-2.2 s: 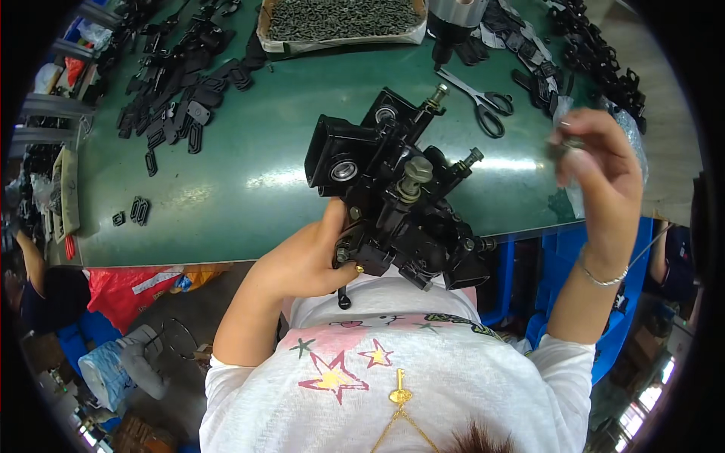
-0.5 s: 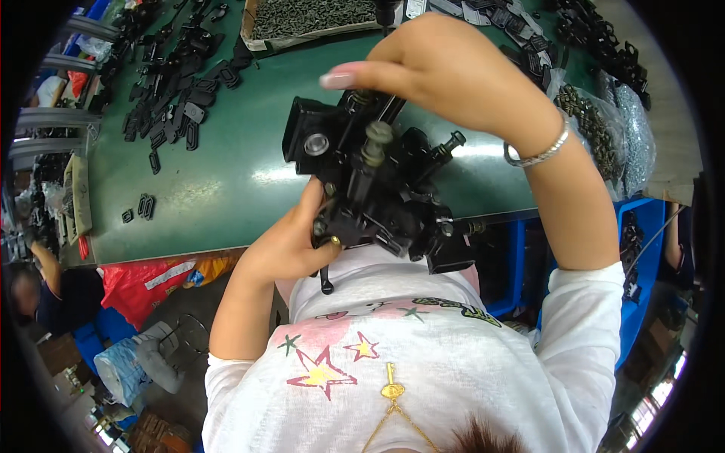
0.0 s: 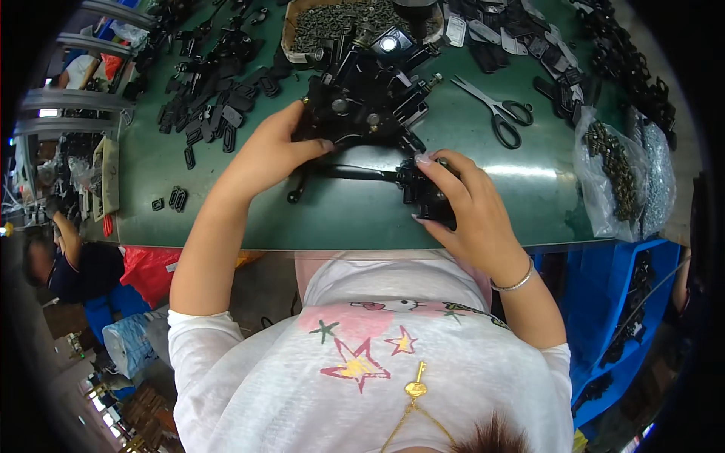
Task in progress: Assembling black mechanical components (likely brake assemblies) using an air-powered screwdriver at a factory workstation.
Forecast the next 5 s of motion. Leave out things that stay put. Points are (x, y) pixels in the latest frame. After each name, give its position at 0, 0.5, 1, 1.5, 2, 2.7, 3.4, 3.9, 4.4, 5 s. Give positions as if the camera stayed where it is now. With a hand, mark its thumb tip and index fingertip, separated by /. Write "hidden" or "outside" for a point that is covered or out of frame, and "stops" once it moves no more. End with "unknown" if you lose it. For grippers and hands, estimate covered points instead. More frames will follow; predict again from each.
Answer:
black brake lever assembly: (421, 187) (429, 211) stops
black brake lever assembly: (338, 108) (309, 122) (279, 154) (343, 186) (331, 197) stops
black brake lever assembly: (376, 120) (378, 121) (395, 135) (404, 129) (390, 126) (403, 142) stops
black brake lever assembly: (394, 68) (401, 88) stops
black brake lever assembly: (346, 62) (331, 68) (331, 68) (331, 68) (327, 74) (305, 90) (311, 92) stops
black reservoir cover: hidden hidden hidden hidden hidden hidden hidden (481, 145) (427, 196) (465, 203)
black rubber gasket: hidden hidden hidden hidden hidden hidden (266, 82) (338, 124) (418, 198) hidden
left hand: (321, 152)/(324, 116) (286, 144)/(281, 119) (278, 191)/(291, 184) (323, 200)/(313, 215) (320, 103)/(306, 82) (271, 118)/(294, 96) (266, 81)/(264, 65) (326, 139)/(329, 114) (402, 199)/(417, 142) (245, 114)/(243, 93)
right hand: (422, 228)/(422, 163) (421, 96)/(447, 79) (439, 126)/(441, 114) (464, 158)/(454, 135) (427, 142)/(421, 85) (452, 119)/(440, 77) (468, 36)/(461, 20) (490, 139)/(483, 114) (437, 192)/(438, 158) (470, 205)/(476, 195)

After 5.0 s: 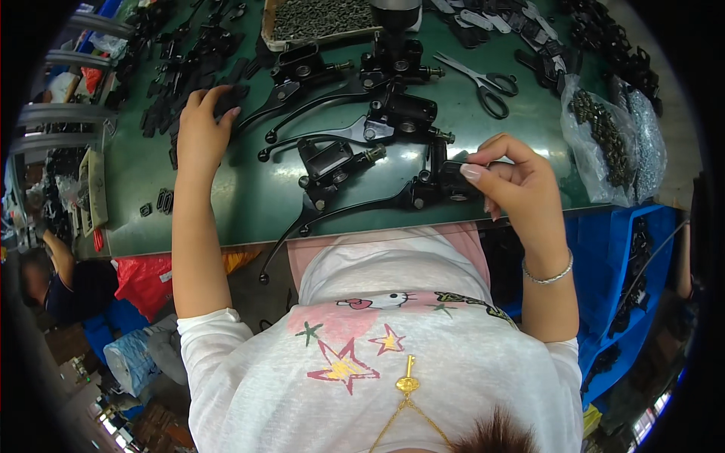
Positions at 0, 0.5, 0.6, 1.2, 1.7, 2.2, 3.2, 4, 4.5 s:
black reservoir cover: hidden hidden hidden (371, 154) (327, 152) (337, 154) (333, 165) stops
black reservoir cover: hidden hidden hidden hidden hidden hidden (454, 76) (420, 113) (405, 104)
black rubber gasket: hidden (198, 122) (195, 115) (359, 163) hidden hidden hidden hidden hidden
black rubber gasket: hidden hidden hidden hidden hidden (216, 141) (341, 110) (406, 115) hidden
left hand: (229, 107)/(226, 86) (217, 123)/(205, 110) (213, 113)/(205, 105) (337, 152)/(343, 133) (274, 152)/(280, 136) (217, 148)/(205, 144) (329, 119)/(330, 96) (378, 130)/(389, 98) (334, 80)/(338, 58)
right hand: (466, 177)/(472, 167) (483, 73)/(480, 69) (484, 28)/(484, 17) (387, 152)/(381, 128) (337, 145)/(340, 132) (334, 143)/(340, 135) (455, 80)/(439, 72) (414, 122)/(410, 98) (401, 88)/(401, 65)

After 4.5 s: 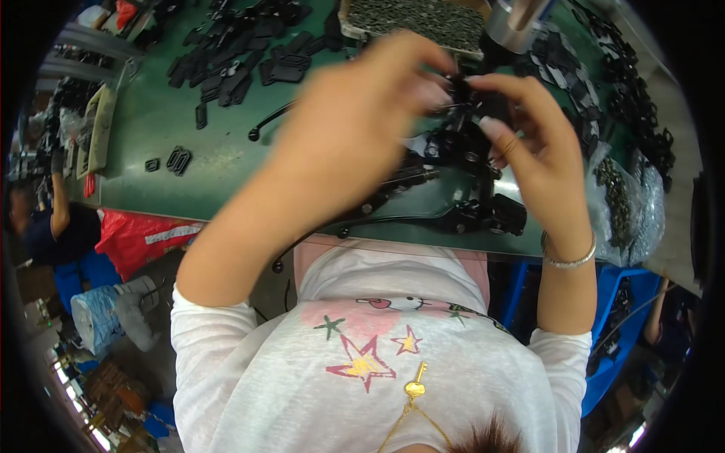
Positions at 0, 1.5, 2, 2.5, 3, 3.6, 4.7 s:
black reservoir cover: hidden (537, 72) (498, 147) (509, 157) (505, 132) (483, 80) (471, 74)
black rubber gasket: hidden (426, 123) (472, 145) hidden hidden hidden hidden
black rubber gasket: hidden hidden hidden hidden (293, 77) (278, 83) (351, 81)
left hand: (423, 91)/(431, 69) (418, 123)/(421, 103) (475, 160)/(477, 127) (471, 164)/(463, 108) (481, 138)/(468, 79) (272, 89)/(263, 73) (321, 76)/(327, 70)
right hand: (483, 120)/(490, 100) (538, 77)/(542, 68) (515, 141)/(513, 116) (493, 185)/(492, 132) (500, 148)/(496, 111) (492, 82)/(486, 73) (539, 81)/(544, 73)

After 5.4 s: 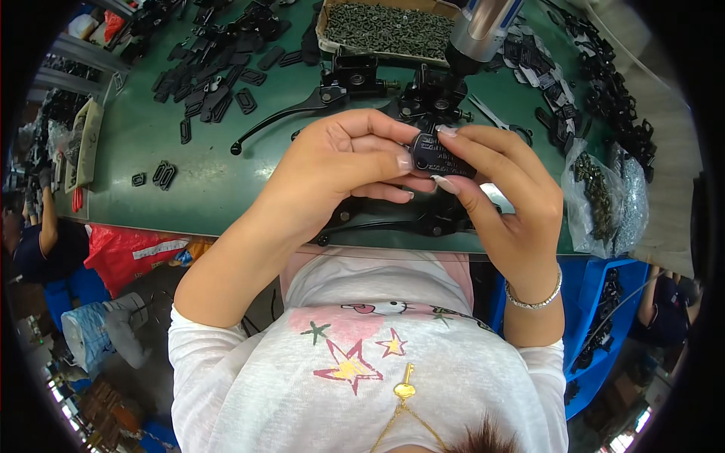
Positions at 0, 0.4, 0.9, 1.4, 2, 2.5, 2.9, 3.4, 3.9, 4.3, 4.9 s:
black reservoir cover: (442, 83) (442, 83) (442, 83) (442, 83) (442, 83) (441, 68) (441, 77) stops
black reservoir cover: (442, 156) (405, 109) (360, 30) (352, 64) (361, 65) stops
air-powered screwdriver: (481, 32) (481, 32) outside outside (556, 12) outside stops
left hand: (411, 152)/(413, 143) (381, 115)/(383, 98) (348, 45)/(342, 27) (358, 81)/(346, 52) (359, 62)/(349, 50) (373, 39)/(374, 27) (370, 49)/(364, 39) (378, 29)/(370, 23) (330, 30)/(328, 29) (333, 52)/(328, 51) (345, 59)/(340, 61)
right hand: (455, 177)/(446, 142) (421, 125)/(413, 94) (366, 22)/(374, 26) (361, 54)/(362, 54) (429, 53)/(427, 41) (452, 69)/(440, 60) (452, 81)/(442, 71) (402, 34)/(400, 24) (411, 20)/(417, 13) (371, 37)/(379, 48) (365, 55)/(374, 61)

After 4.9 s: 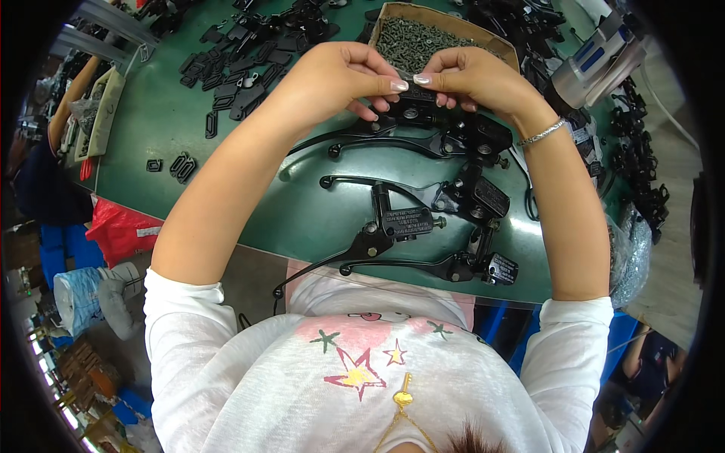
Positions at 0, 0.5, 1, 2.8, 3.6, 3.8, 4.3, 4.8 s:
air-powered screwdriver: (598, 66) (598, 66) (598, 66) (638, 130) (626, 146) stops
left hand: (402, 83)/(394, 82) (401, 77)/(392, 78) (400, 83)/(394, 85) (397, 77)/(397, 76) (427, 73)/(423, 61) (426, 75)/(420, 64) (485, 81)/(478, 85) (482, 118)/(478, 121)

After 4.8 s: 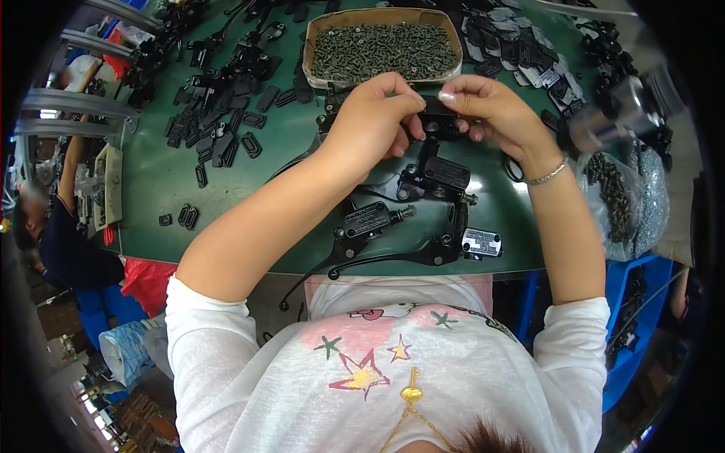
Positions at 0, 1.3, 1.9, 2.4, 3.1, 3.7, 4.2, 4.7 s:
left hand: (420, 101)/(419, 105) (419, 97)/(417, 99) (416, 68)/(402, 63) (392, 61)/(386, 54) (430, 181)/(424, 168) (419, 187)/(423, 171) (418, 186)/(421, 170) (389, 70)/(391, 57)
right hand: (443, 101)/(439, 101) (441, 93)/(435, 100) (428, 43)/(430, 34) (417, 34)/(419, 31) (469, 174)/(458, 168) (461, 170)/(451, 165) (458, 167)/(455, 171) (416, 50)/(412, 39)

